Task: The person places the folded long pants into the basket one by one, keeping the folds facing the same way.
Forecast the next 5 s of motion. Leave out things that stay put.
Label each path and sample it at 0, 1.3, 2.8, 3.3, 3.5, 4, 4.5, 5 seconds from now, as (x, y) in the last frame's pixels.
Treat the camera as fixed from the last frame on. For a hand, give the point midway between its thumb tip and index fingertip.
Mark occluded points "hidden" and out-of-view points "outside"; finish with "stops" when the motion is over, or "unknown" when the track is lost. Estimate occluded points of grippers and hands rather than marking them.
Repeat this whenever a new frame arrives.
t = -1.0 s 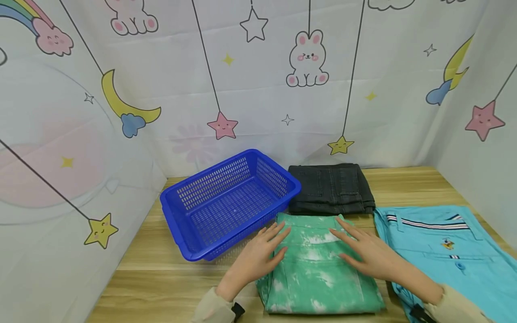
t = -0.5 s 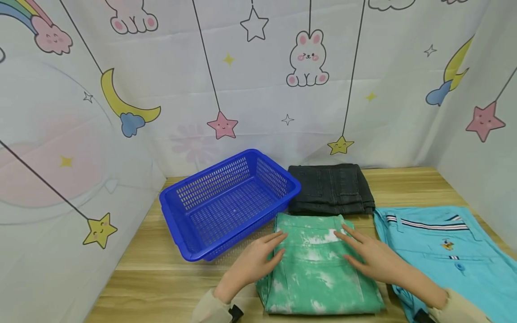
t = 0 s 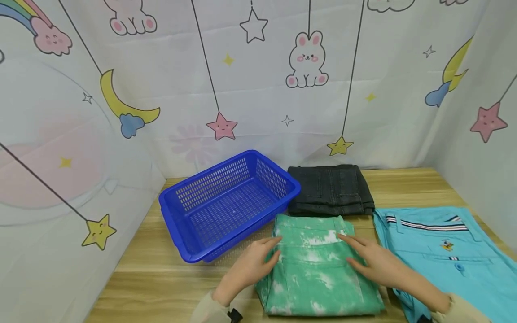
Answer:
left hand: (277, 243) (269, 242) (271, 251) (267, 246) stops
right hand: (334, 245) (348, 244) (350, 243) (352, 244) (353, 249) stops

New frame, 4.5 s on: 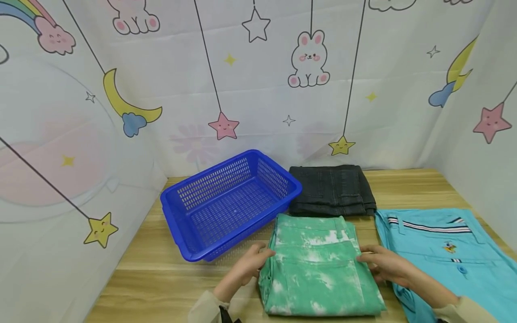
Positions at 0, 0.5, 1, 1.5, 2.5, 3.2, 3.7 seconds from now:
green and white tie-dye folded pants: (318, 266) (318, 266) (319, 266) (321, 269) (327, 259) (327, 256) (327, 255)
left hand: (264, 245) (264, 247) (267, 247) (270, 248) (273, 232) (267, 228) (261, 224)
right hand: (352, 251) (352, 250) (351, 250) (355, 253) (367, 251) (368, 257) (366, 262)

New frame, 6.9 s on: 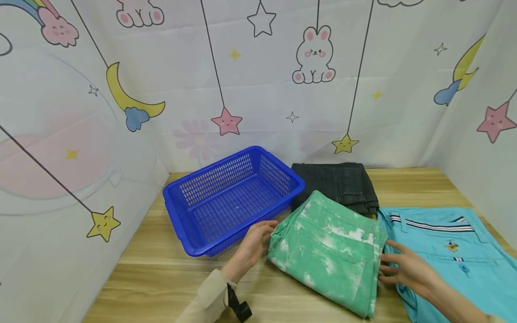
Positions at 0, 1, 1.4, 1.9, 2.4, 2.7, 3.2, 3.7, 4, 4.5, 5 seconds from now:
left hand: (271, 224) (260, 245) (260, 248) (260, 249) (269, 258) (271, 263) (276, 263) (281, 261) (280, 260) (285, 261) (287, 258)
right hand: (376, 244) (372, 216) (367, 207) (363, 203) (357, 204) (354, 206) (351, 209) (350, 214) (350, 216) (350, 214) (354, 213)

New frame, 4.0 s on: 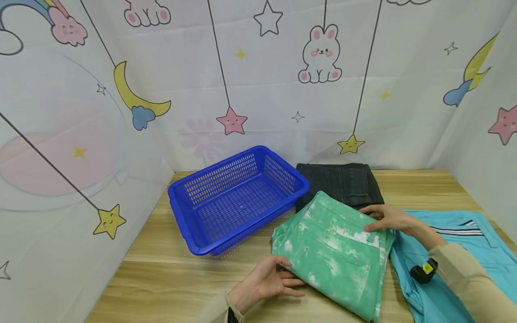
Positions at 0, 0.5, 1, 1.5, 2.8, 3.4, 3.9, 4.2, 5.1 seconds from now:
green and white tie-dye folded pants: (334, 252) (336, 252) (339, 251) (343, 249) (344, 239) (338, 224) (328, 218) (318, 213) (298, 207)
left hand: (284, 261) (289, 262) (291, 259) (294, 255) (293, 246) (285, 228) (271, 216) (262, 210) (242, 202)
right hand: (355, 218) (356, 216) (360, 214) (366, 215) (374, 208) (374, 200) (368, 197) (360, 197) (339, 196)

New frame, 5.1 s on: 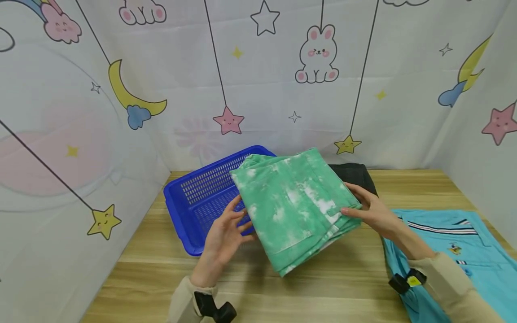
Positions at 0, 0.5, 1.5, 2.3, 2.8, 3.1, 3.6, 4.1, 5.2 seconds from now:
green and white tie-dye folded pants: (295, 207) (285, 205) (267, 199) (255, 197) (248, 196) (244, 195) (239, 192) (237, 192) (233, 192)
left hand: (239, 202) (229, 201) (216, 200) (209, 204) (202, 205) (198, 203) (199, 197) (195, 197) (193, 199)
right hand: (336, 196) (327, 192) (307, 186) (293, 181) (284, 179) (279, 179) (273, 177) (270, 176) (263, 177)

